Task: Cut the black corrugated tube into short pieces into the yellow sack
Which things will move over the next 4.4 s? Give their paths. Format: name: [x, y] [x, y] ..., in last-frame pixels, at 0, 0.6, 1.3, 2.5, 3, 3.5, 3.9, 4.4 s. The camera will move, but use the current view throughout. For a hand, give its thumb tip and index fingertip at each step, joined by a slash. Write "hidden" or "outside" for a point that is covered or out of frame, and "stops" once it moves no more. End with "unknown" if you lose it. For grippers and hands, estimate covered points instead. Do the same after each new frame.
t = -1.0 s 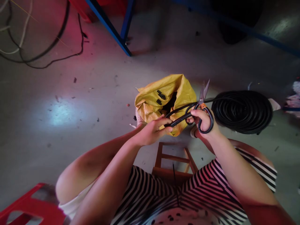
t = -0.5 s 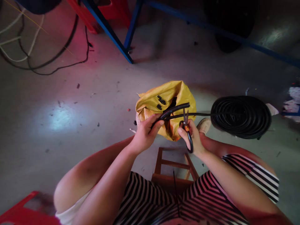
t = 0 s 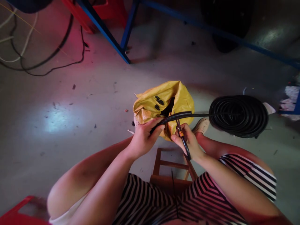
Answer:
black-handled scissors: [181, 134] [181, 133] [183, 132] [178, 137] [176, 134] [176, 132] [176, 132] [188, 134]
black corrugated tube: [169, 119] [169, 120] [170, 121] [167, 128] [164, 127] [166, 124] [167, 127] [169, 135]
left hand: [163, 126]/[167, 120] [164, 126]/[166, 121] [165, 128]/[167, 122] [168, 132]/[165, 137] [167, 131]/[168, 133] [166, 128]/[161, 135] [170, 130]/[166, 136] [183, 143]/[172, 135]
right hand: [171, 136]/[180, 134] [171, 135]/[179, 133] [173, 133]/[180, 132] [167, 142]/[175, 134] [168, 139]/[179, 135] [168, 138]/[180, 134] [168, 138]/[180, 134] [179, 137]/[189, 134]

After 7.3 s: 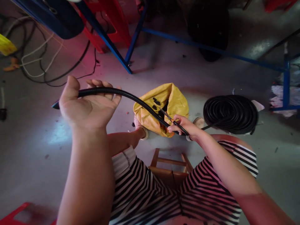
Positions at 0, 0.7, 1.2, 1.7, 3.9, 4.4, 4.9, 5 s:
black-handled scissors: [175, 123] [176, 125] [178, 123] [182, 125] [184, 108] [184, 108] [194, 96] [194, 94]
black corrugated tube: [123, 93] [118, 108] [133, 108] [136, 109] [173, 111] [171, 113] [172, 110] [173, 103]
left hand: [68, 74]/[84, 82] [83, 98]/[78, 106] [98, 100]/[95, 104] [91, 99]/[92, 101] unknown
right hand: [167, 128]/[175, 124] [168, 132]/[176, 124] [168, 130]/[178, 122] [172, 133]/[182, 124] [169, 111]/[179, 109] [170, 111]/[181, 109] [177, 100]/[185, 99] [177, 97]/[185, 96]

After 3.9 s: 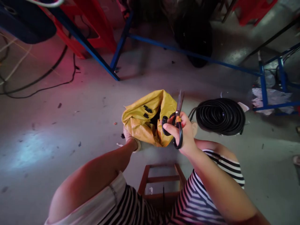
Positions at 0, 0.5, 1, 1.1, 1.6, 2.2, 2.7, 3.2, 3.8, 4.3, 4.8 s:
black-handled scissors: [178, 120] [178, 120] [188, 109] [188, 106] [179, 125] [173, 122] [166, 114] [165, 115] [165, 119] [168, 123] [165, 133]
black corrugated tube: [166, 124] [165, 127] [166, 123] [166, 116] [147, 126] [142, 123] [152, 128] [117, 120] [136, 123] [142, 110] [144, 115]
right hand: [162, 125]/[173, 121] [164, 125]/[174, 121] [170, 113]/[178, 111] [169, 110]/[178, 108] [167, 128]/[175, 128] [163, 126]/[173, 121] [166, 121]/[169, 113] [156, 123]/[165, 115] [154, 126]/[167, 120] [155, 130]/[168, 125] [154, 139]/[166, 135]

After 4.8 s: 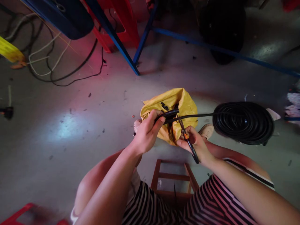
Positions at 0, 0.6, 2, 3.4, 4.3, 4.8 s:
black-handled scissors: [186, 136] [186, 138] [184, 135] [180, 138] stops
black corrugated tube: [167, 115] [172, 122] [171, 121] [170, 127] [171, 131] [169, 129]
left hand: [163, 118]/[164, 120] [173, 126]/[173, 121] [172, 123]/[173, 119] [170, 130]/[171, 127] [171, 133]/[172, 132] [170, 131]/[169, 132]
right hand: [176, 142]/[187, 138] [175, 141]/[185, 138] [174, 138]/[181, 135] [169, 142]/[177, 138] [169, 143]/[175, 136] [169, 142]/[179, 139]

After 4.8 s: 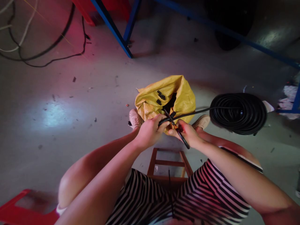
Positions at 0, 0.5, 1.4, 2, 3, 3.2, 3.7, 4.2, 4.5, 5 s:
black-handled scissors: [177, 129] [179, 123] [198, 120] [184, 132] [185, 131] [184, 131] [183, 132] stops
black corrugated tube: [166, 120] [168, 126] [171, 112] [172, 115] [174, 117] [174, 117] [172, 121] [171, 122] [170, 120] [170, 124]
left hand: [168, 122]/[167, 123] [167, 130]/[169, 122] [165, 116]/[165, 118] [169, 118]/[170, 120] [171, 120]/[174, 122] [173, 120]/[174, 122] [172, 124]/[173, 126] [171, 125]/[171, 129] [169, 122]/[168, 126] [170, 127]/[170, 129]
right hand: [166, 133]/[177, 130] [168, 130]/[179, 124] [188, 120]/[192, 121] [173, 135]/[181, 132] [172, 135]/[181, 129] [172, 135]/[180, 129] [171, 137]/[180, 130] [171, 138]/[180, 132] [170, 136]/[182, 133] [170, 138]/[177, 131]

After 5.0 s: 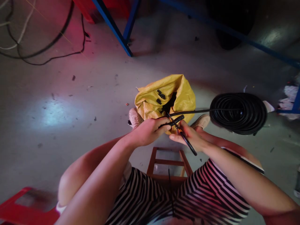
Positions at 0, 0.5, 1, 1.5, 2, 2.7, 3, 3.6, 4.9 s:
black-handled scissors: [181, 132] [180, 129] [178, 130] [180, 124] [191, 117] [191, 123] [189, 124] [187, 125] [184, 128]
black corrugated tube: [170, 123] [167, 121] [167, 121] [165, 126] [173, 125] [173, 109] [173, 110] [174, 111] [170, 116]
left hand: [169, 126]/[170, 128] [168, 124]/[168, 125] [167, 124]/[167, 126] [170, 128]/[167, 129] [176, 131]/[174, 130] [170, 113]/[171, 111] [171, 114]/[172, 113] [173, 115]/[174, 114] [174, 119]/[172, 121]
right hand: [170, 138]/[176, 130] [168, 134]/[181, 131] [168, 136]/[179, 132] [170, 129]/[180, 127] [179, 124]/[184, 122] [181, 126]/[187, 125] [178, 127]/[187, 125] [177, 127]/[185, 125] [173, 131]/[186, 129]

